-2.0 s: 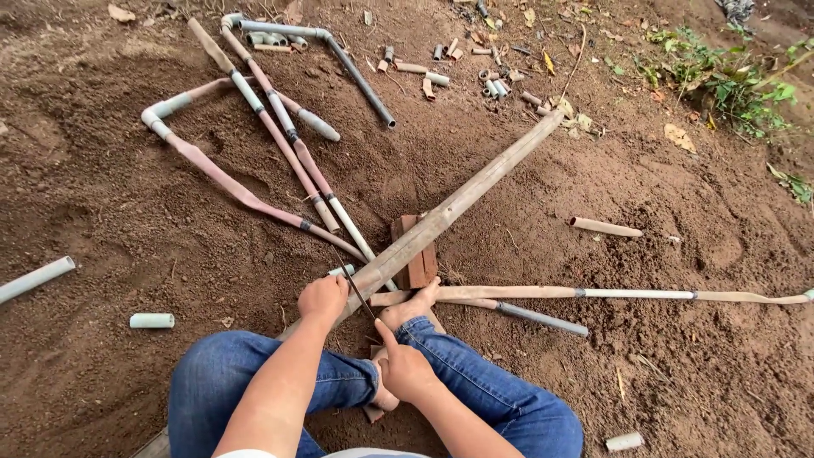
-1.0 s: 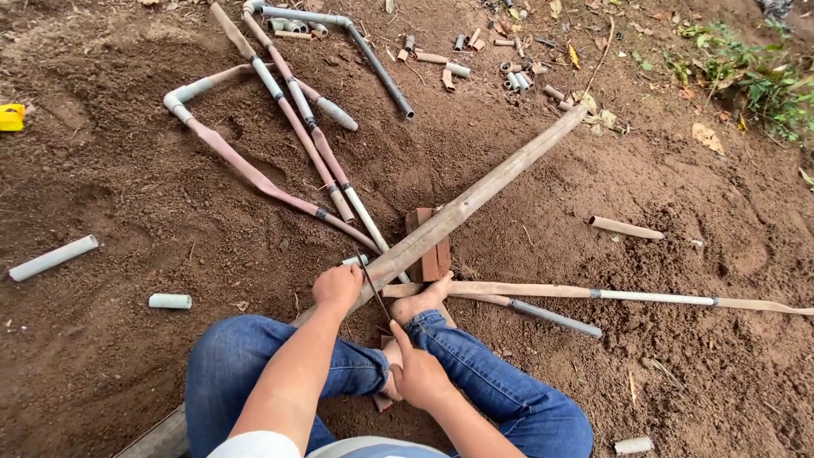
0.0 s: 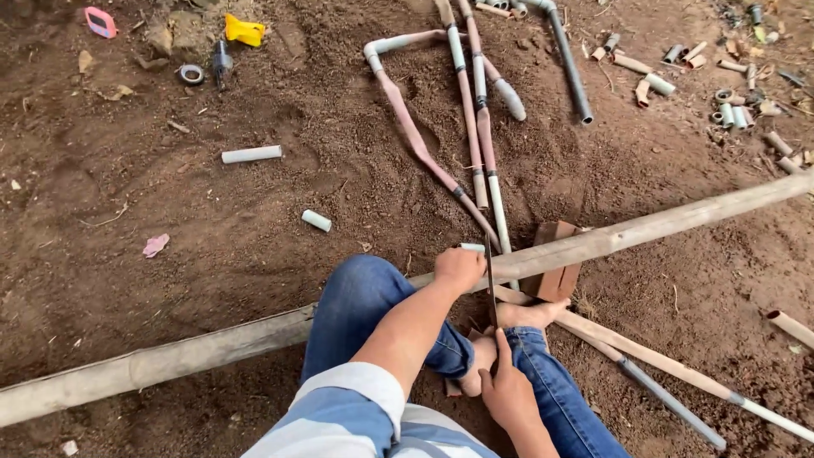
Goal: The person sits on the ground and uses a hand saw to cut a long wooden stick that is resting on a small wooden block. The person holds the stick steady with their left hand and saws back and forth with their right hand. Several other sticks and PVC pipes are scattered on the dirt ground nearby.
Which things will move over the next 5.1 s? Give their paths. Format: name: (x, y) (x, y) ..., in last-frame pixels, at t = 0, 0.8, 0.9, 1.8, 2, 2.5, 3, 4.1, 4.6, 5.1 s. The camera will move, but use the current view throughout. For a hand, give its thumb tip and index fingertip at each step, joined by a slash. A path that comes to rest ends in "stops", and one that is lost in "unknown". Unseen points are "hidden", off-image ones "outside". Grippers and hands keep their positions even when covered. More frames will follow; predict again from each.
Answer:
hand saw with dark narrow blade: (492, 293) (499, 296) (495, 293) (493, 298) (490, 291) (482, 306) (483, 291) (481, 286) (480, 288) (479, 294)
short brown pipe piece: (491, 270) (496, 275) (492, 274) (484, 278) (486, 278) (476, 284) (462, 278) (465, 268) stops
left hand: (479, 254)/(469, 272) (484, 261)/(473, 274) (480, 261)/(472, 276) (474, 262)/(463, 276) (475, 264)/(463, 277) (468, 265)/(457, 277) (461, 258)/(445, 267) stops
right hand: (484, 376)/(505, 333) (491, 361)/(509, 320) (486, 366)/(506, 323) (485, 370)/(502, 327) (479, 366)/(500, 324) (477, 368)/(493, 328) (471, 360)/(486, 318) (466, 360)/(482, 316) (468, 363)/(483, 319) (468, 370)/(482, 325)

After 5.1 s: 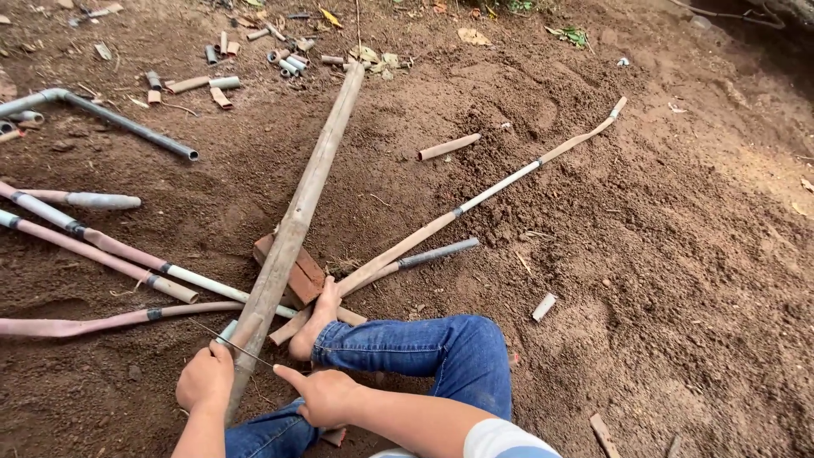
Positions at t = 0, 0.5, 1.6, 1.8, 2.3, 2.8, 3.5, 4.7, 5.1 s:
hand saw with dark narrow blade: (249, 355) (265, 355) (271, 354) (263, 347) (324, 351) (353, 334) (368, 338) (340, 378) (338, 384)
short brown pipe piece: (238, 341) (244, 338) (251, 335) (250, 331) (247, 329) (221, 309) (226, 318) (224, 339) (231, 348)
left hand: (213, 343)/(218, 364) (220, 337)/(225, 356) (226, 334)/(233, 351) (224, 334)/(231, 352) (224, 329)/(232, 349) (201, 303)/(230, 308) (247, 316)/(247, 322) (233, 343)/(224, 345) (240, 361)/(231, 359)
right hand: (304, 410)/(282, 367) (321, 412)/(299, 369) (325, 412)/(306, 366) (313, 403)/(295, 357) (358, 417)/(350, 367) (380, 400)/(378, 354) (389, 395)/(389, 349) (379, 432)/(365, 384) (377, 443)/(362, 393)

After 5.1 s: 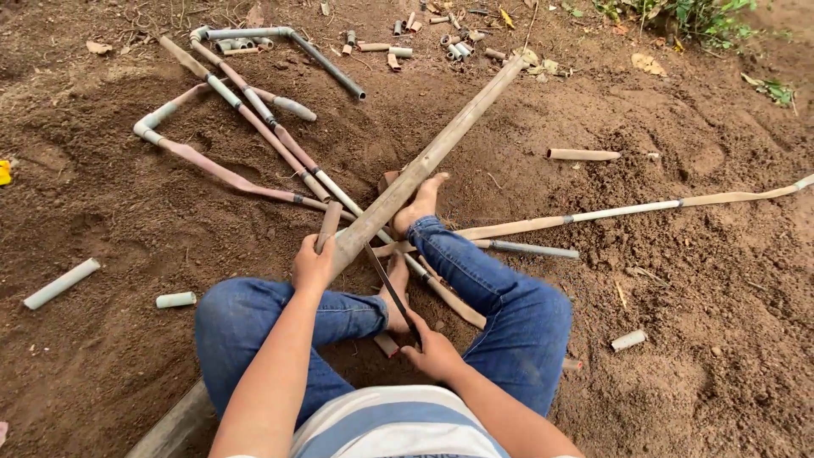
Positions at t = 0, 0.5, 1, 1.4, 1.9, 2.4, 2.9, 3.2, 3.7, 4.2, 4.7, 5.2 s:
hand saw with dark narrow blade: (393, 294) (409, 277) (417, 266) (406, 260) (371, 241) (368, 234) (357, 240) (358, 251) (353, 247) (356, 252) (355, 248) (352, 246)
short brown pipe piece: (327, 229) (322, 222) (342, 211) (331, 210) (340, 230) (341, 228) (346, 234) (347, 239) (349, 243) stops
left hand: (331, 239)/(323, 240) (325, 230)/(311, 232) (346, 218)/(329, 215) (332, 216)/(318, 215) (339, 234)/(333, 224) (341, 234)/(331, 225) (336, 228)/(340, 231) (329, 224)/(327, 245) (328, 230)/(327, 249) (333, 231)/(333, 249) stops
right hand: (407, 353)/(409, 310) (411, 327)/(426, 294) (417, 314)/(429, 292) (413, 308)/(420, 286) (390, 297)/(386, 261) (392, 295)/(386, 263) (385, 293)/(378, 265) (385, 303)/(379, 273) (374, 301)/(370, 267) (372, 306)/(376, 271) (372, 309)/(375, 266) (369, 304)/(373, 262)

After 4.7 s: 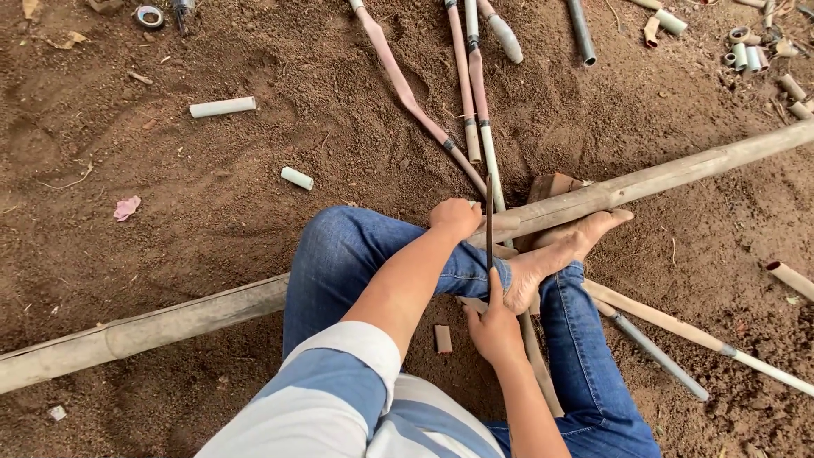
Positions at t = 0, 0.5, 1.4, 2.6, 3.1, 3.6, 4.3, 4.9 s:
hand saw with dark narrow blade: (490, 242) (488, 237) (490, 269) (497, 260) (496, 265) (498, 260) (497, 240) (498, 244)
right hand: (470, 312)/(499, 272) (470, 307)/(499, 266) (468, 343)/(496, 300) (474, 332)/(504, 289) (479, 335)/(502, 297) (480, 337)/(504, 299) (479, 310)/(504, 271) (477, 311)/(503, 276)

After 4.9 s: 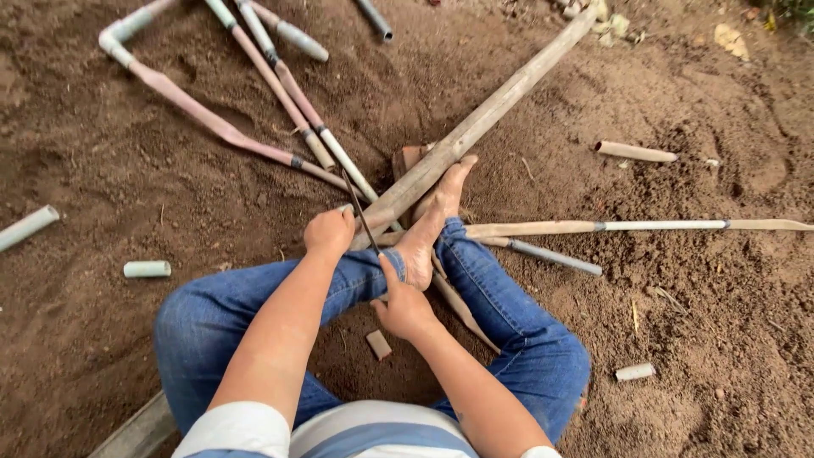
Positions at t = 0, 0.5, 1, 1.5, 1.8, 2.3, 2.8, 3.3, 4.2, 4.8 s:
hand saw with dark narrow blade: (369, 232) (372, 239) (376, 247) (377, 249) (370, 240) (373, 238) (372, 238) (355, 246) (361, 255) (363, 257)
short brown pipe piece: (362, 224) (362, 225) (363, 226) (365, 230) (362, 228) (367, 229) (368, 233) (337, 224) stops
left hand: (350, 210)/(340, 229) (347, 212)/(342, 229) (348, 212)/(343, 231) (348, 214)/(345, 232) (346, 214)/(344, 230) (351, 216)/(348, 233) (352, 219)/(350, 235) (321, 210)/(314, 226) stops
right hand: (378, 300)/(387, 257) (381, 313)/(388, 261) (385, 324)/(393, 271) (385, 327)/(393, 274) (378, 319)/(388, 265) (381, 316)/(390, 263) (381, 312)/(389, 261) (361, 316)/(366, 266) (372, 336)/(377, 283) (377, 337)/(380, 285)

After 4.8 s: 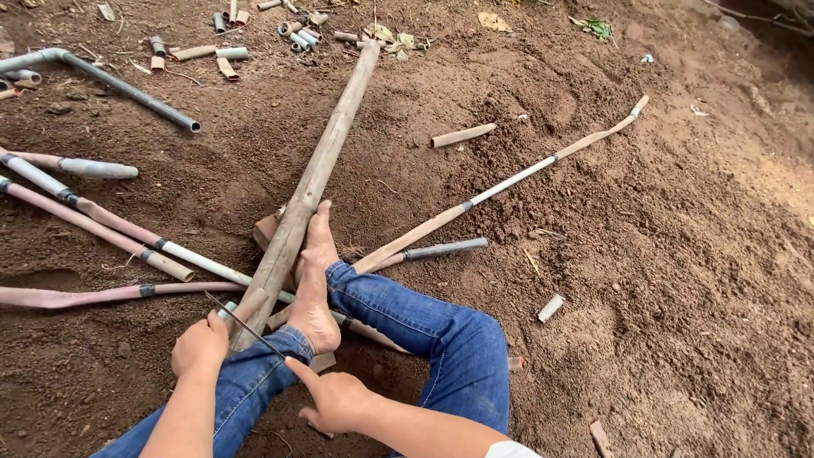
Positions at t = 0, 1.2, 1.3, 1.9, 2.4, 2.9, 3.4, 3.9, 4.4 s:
hand saw with dark narrow blade: (262, 341) (270, 339) (265, 333) (264, 326) (271, 332) (267, 335) (275, 339) (280, 338) (306, 335)
short brown pipe piece: (238, 318) (246, 319) (250, 316) (255, 314) (256, 314) (249, 315) (255, 317) (264, 311) (261, 311)
left hand: (212, 314)/(213, 334) (222, 312)/(224, 332) (225, 311)/(226, 331) (231, 308)/(234, 326) (231, 308)/(237, 327) (224, 310)/(225, 328) (229, 310)/(232, 325) (233, 307)/(246, 330) (239, 301)/(242, 317)
right hand: (307, 412)/(292, 359) (311, 411)/(300, 357) (304, 400)/(293, 347) (303, 395)/(293, 341) (311, 399)/(300, 346) (305, 405)/(293, 352) (312, 409)/(302, 354) (315, 404)/(308, 352) (330, 390)/(334, 346)

